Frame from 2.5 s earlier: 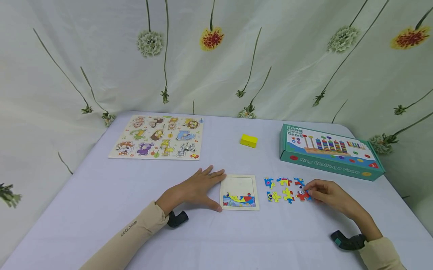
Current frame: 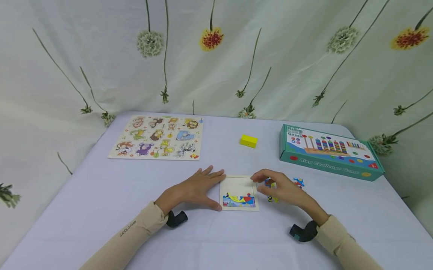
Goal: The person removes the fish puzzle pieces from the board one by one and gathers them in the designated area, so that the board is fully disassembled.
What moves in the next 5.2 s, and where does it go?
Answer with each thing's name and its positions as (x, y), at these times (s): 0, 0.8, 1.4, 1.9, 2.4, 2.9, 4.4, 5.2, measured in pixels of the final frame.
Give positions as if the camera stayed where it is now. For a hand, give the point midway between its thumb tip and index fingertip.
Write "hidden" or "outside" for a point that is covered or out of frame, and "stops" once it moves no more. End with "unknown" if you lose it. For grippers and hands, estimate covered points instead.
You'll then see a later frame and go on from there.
blue corner puzzle piece with yellow and black marks: (228, 200) (228, 200) (228, 200) (228, 201) (229, 200) (229, 199) (236, 196) (259, 196)
right hand: (246, 184) (224, 192) (223, 197) (223, 197) (222, 195) (221, 195) (227, 189) (251, 190)

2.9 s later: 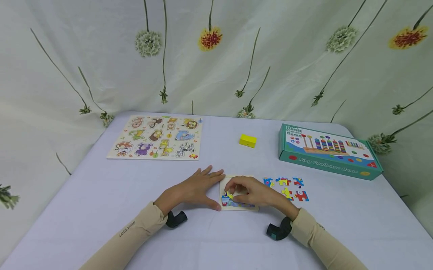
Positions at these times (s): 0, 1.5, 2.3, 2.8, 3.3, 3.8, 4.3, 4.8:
blue corner puzzle piece with yellow and black marks: (228, 199) (236, 196) (258, 195) (266, 199) (271, 205) (276, 210) stops
right hand: (220, 195) (227, 189) (251, 190) (258, 194) (264, 200) (268, 203) stops

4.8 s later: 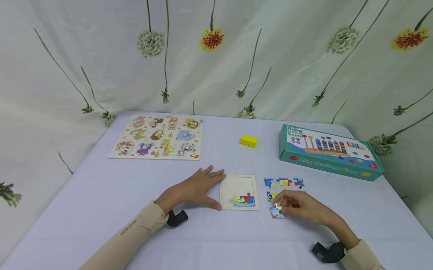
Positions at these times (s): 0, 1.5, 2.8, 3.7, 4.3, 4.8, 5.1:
right hand: (269, 206) (269, 209) (266, 204) (233, 192) (231, 196) (232, 198) (232, 199)

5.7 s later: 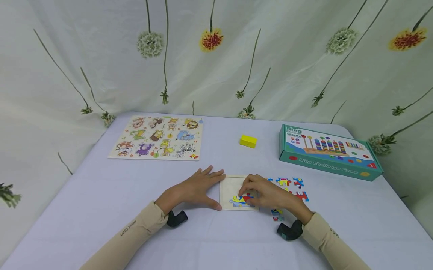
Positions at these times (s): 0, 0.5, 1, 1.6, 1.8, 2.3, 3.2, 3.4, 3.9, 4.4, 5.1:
yellow and blue edge puzzle piece: (238, 202) (238, 201) (238, 201) (238, 205) (237, 206) (237, 205) (242, 192) (246, 191) (264, 192) (281, 197) (292, 209)

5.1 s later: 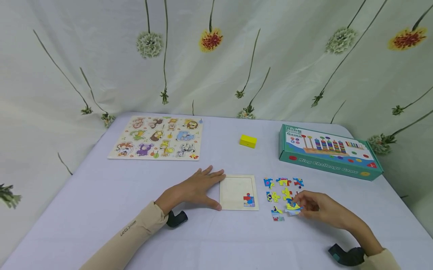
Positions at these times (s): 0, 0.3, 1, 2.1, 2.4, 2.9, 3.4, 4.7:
right hand: (286, 208) (285, 210) (285, 211) (286, 212) (286, 211) (267, 194) (244, 193) (240, 196)

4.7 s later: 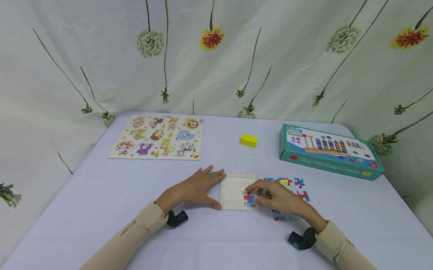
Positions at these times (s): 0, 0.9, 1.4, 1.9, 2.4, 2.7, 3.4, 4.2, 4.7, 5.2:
red and blue corner puzzle piece: (249, 200) (249, 200) (249, 200) (249, 198) (250, 197) (250, 196) (251, 194) (260, 193) (272, 193) (283, 195)
right hand: (241, 196) (240, 194) (241, 195) (241, 192) (240, 191) (241, 191) (243, 189) (253, 190) (266, 190) (276, 192)

